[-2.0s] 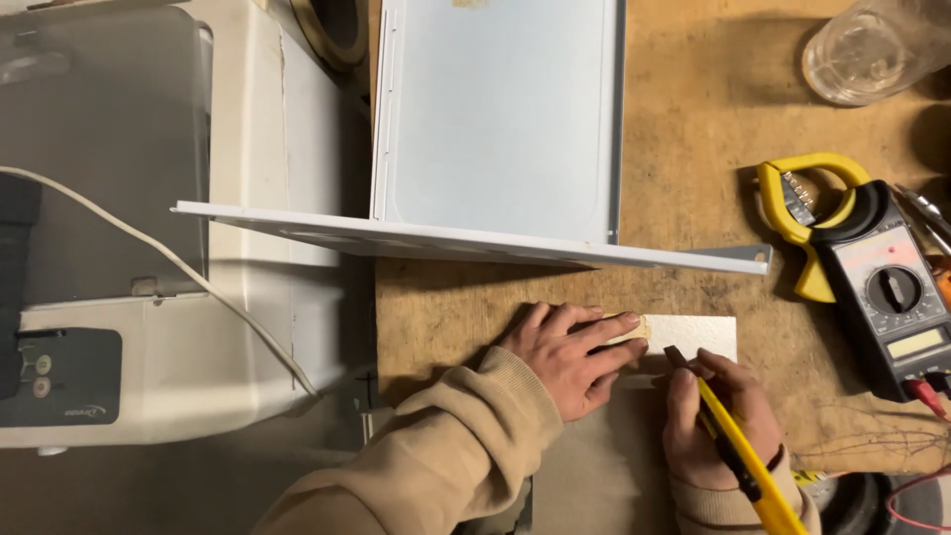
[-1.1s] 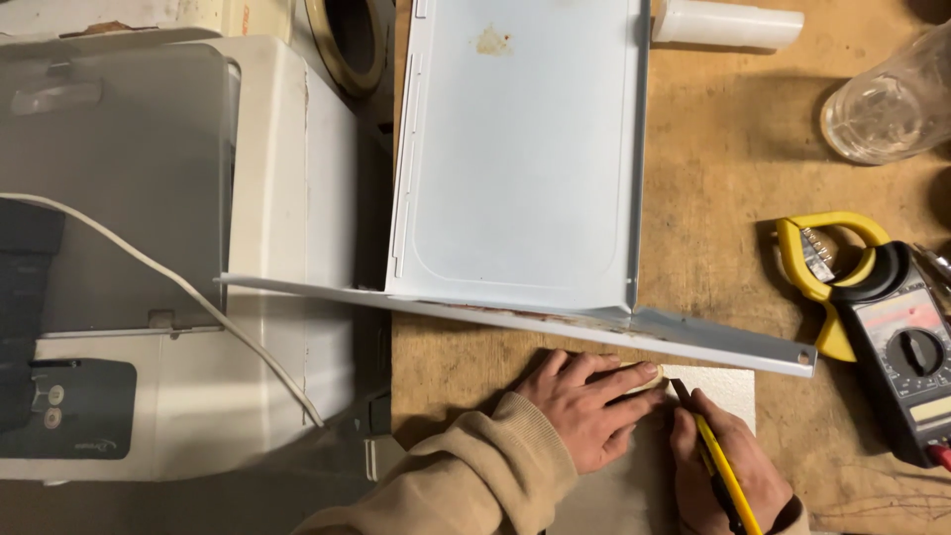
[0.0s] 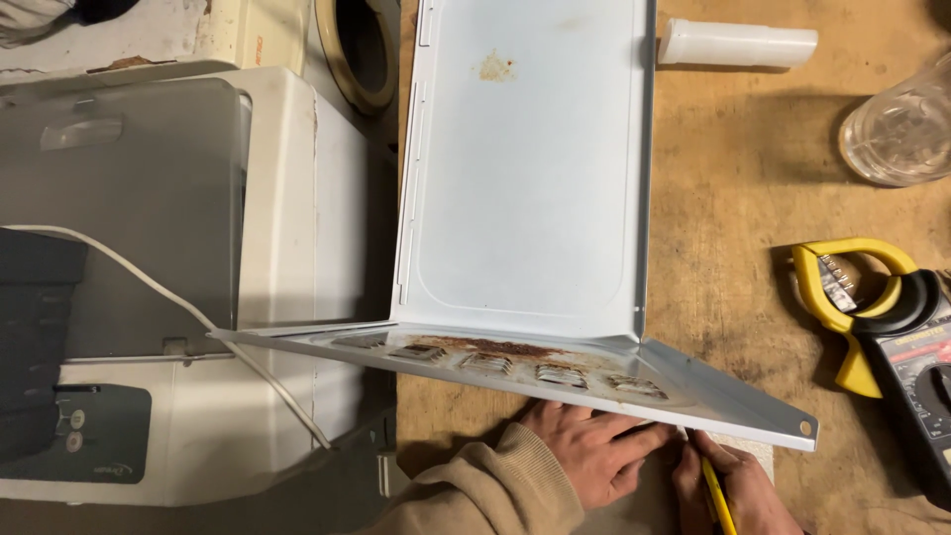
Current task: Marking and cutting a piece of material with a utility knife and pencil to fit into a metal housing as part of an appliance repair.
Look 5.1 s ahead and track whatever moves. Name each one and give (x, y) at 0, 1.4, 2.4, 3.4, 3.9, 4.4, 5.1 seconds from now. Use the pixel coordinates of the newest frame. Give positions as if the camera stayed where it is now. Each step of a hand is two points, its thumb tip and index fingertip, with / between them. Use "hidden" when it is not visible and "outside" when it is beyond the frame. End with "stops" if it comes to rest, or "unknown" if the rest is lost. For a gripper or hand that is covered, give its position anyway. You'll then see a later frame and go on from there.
yellow utility knife: (718, 498) (713, 498) (714, 505) (741, 508) (838, 469) (788, 448) (772, 468)
right hand: (694, 465)/(693, 448) (687, 474)/(688, 457) (691, 469)/(693, 464) (702, 485)/(706, 464) (728, 463)/(719, 442) (712, 447)/(711, 427) (709, 461)/(701, 440)

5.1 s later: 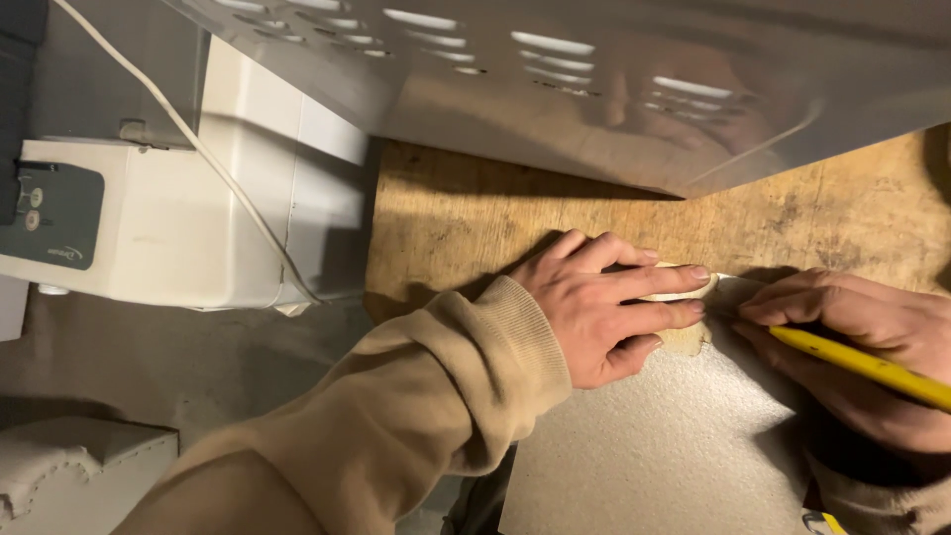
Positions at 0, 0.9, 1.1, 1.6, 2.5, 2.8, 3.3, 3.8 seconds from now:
yellow utility knife: (862, 366) (849, 369) (861, 377) (854, 379) (847, 380) (848, 384) (850, 390) (850, 397)
right hand: (760, 353)/(755, 324) (766, 349)/(755, 334) (767, 368)/(765, 351) (763, 364)/(762, 346) (759, 367)/(756, 348) (752, 367)/(747, 352) (747, 366)/(749, 353) (754, 377)/(755, 358)

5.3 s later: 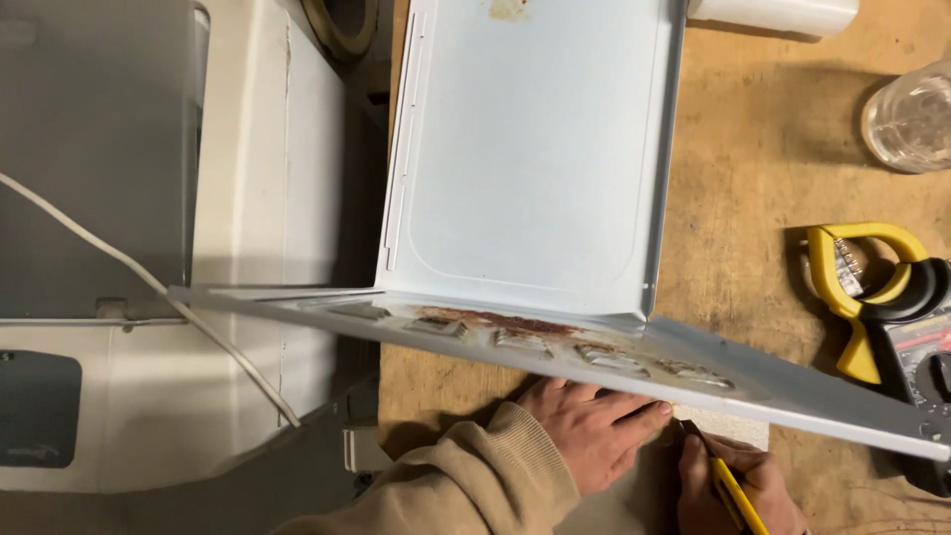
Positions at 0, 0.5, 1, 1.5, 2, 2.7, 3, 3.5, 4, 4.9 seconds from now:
yellow utility knife: (734, 493) (731, 495) (732, 499) (734, 499) (761, 503) (798, 479) (782, 480) (776, 488) (779, 488) (772, 484)
right hand: (698, 443)/(713, 463) (697, 452)/(695, 438) (696, 461)/(690, 485) (697, 466)/(692, 485) (708, 458)/(724, 472) (718, 463)/(704, 445) (707, 464)/(698, 456) (694, 466)/(693, 458) (709, 465)/(697, 449) (700, 463)/(690, 452)

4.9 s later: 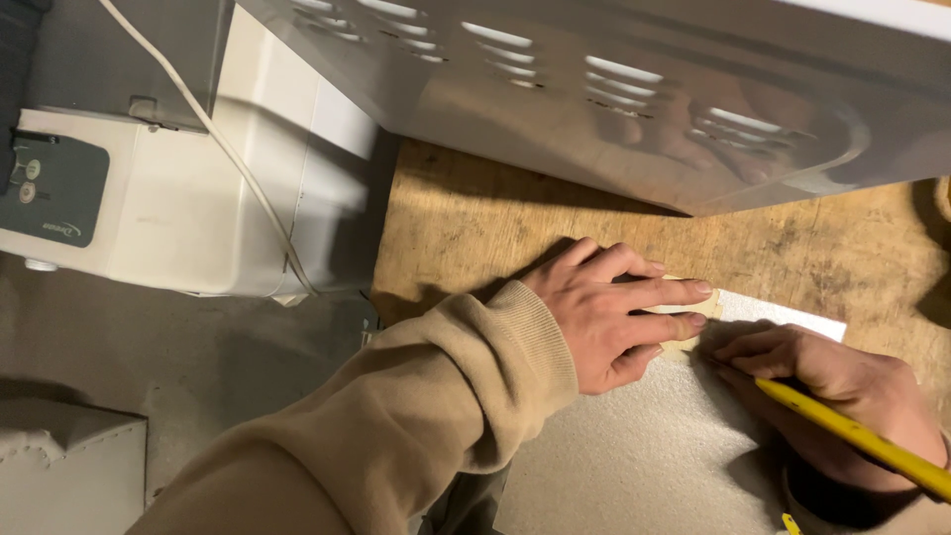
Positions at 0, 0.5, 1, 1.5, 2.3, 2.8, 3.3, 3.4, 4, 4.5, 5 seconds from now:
yellow utility knife: (847, 431) (870, 422) (914, 484) (806, 445) (854, 382) (859, 331) (861, 323) (851, 324) (826, 334) (818, 338) (863, 333)
left hand: (645, 340)/(693, 327) (652, 337)/(701, 329) (678, 326)/(727, 306) (696, 321)/(749, 288) (723, 313)/(731, 297) (716, 303)/(724, 294) (725, 300)/(726, 292) (723, 301)/(723, 293) (716, 300)/(720, 290) (711, 303)/(703, 302) (699, 300)/(694, 294)
right hand: (745, 395)/(734, 381) (760, 396)/(756, 393) (812, 417)/(846, 400) (760, 398)/(784, 390) (787, 346)/(809, 344) (771, 296)/(781, 269) (765, 287)/(780, 283) (761, 289)/(776, 283) (754, 299)/(773, 296) (754, 300)/(774, 307) (780, 301)/(827, 298)

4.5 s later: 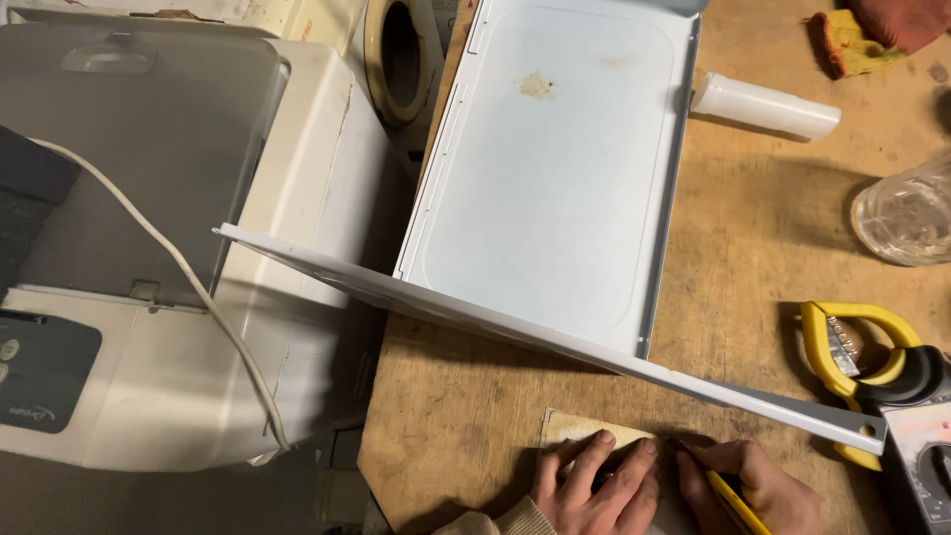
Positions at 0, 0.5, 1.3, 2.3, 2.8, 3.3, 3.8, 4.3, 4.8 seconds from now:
yellow utility knife: (737, 505) (771, 500) (714, 493) (670, 460) hidden hidden hidden outside (878, 529)
large silvery mica sheet: (667, 514) (667, 514) (667, 514) (598, 442) outside (518, 461) (537, 455) (546, 459) (546, 459)
small stained beige mica piece: (591, 443) (591, 443) (591, 443) (607, 415) outside (662, 509) stops
left hand: (648, 475)/(642, 473) (638, 475)/(633, 471) (634, 496)/(637, 481) unknown
right hand: (684, 467)/(700, 475) (705, 466)/(739, 466) (695, 449)/(693, 422) (658, 451)/(654, 423) unknown

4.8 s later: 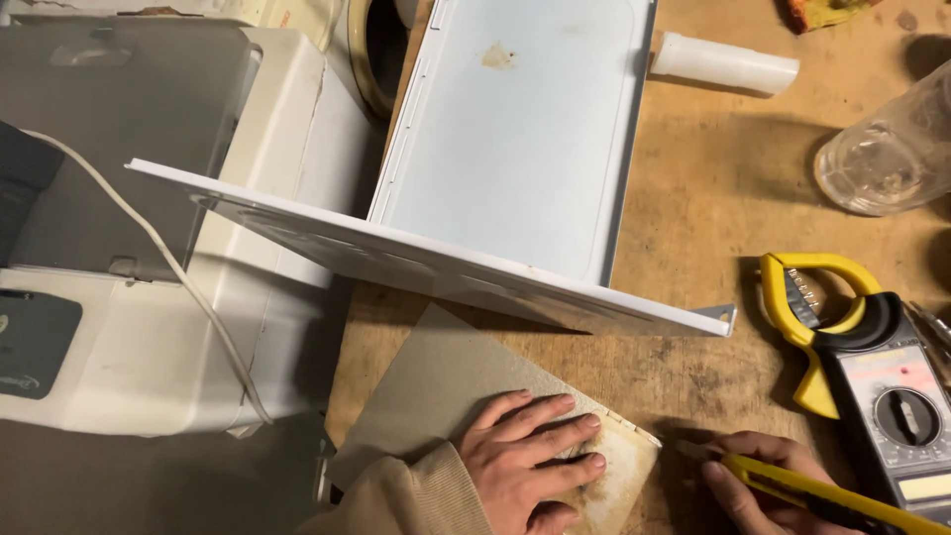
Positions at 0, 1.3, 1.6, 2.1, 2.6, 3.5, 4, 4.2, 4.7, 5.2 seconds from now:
yellow utility knife: (817, 496) (769, 473) (760, 454) (753, 443) (729, 355) (703, 351) (709, 354) (710, 356) (719, 365) (724, 373)
left hand: (574, 507)/(598, 470) (591, 526)/(597, 464) (587, 518)/(599, 463) (573, 486)/(594, 466) (582, 517)/(592, 462) (584, 517)/(598, 458) (585, 518)/(598, 459) (585, 519)/(598, 457) (585, 517)/(601, 456) (582, 512)/(602, 441)
right hand: (716, 476)/(732, 453) (634, 441)/(642, 423) (638, 433)/(647, 420) (640, 446)/(638, 430) (631, 411)/(624, 393) (625, 406)/(624, 395) (625, 409)/(627, 397) (628, 408)/(633, 394) (627, 409)/(641, 387) (629, 411)/(633, 389)

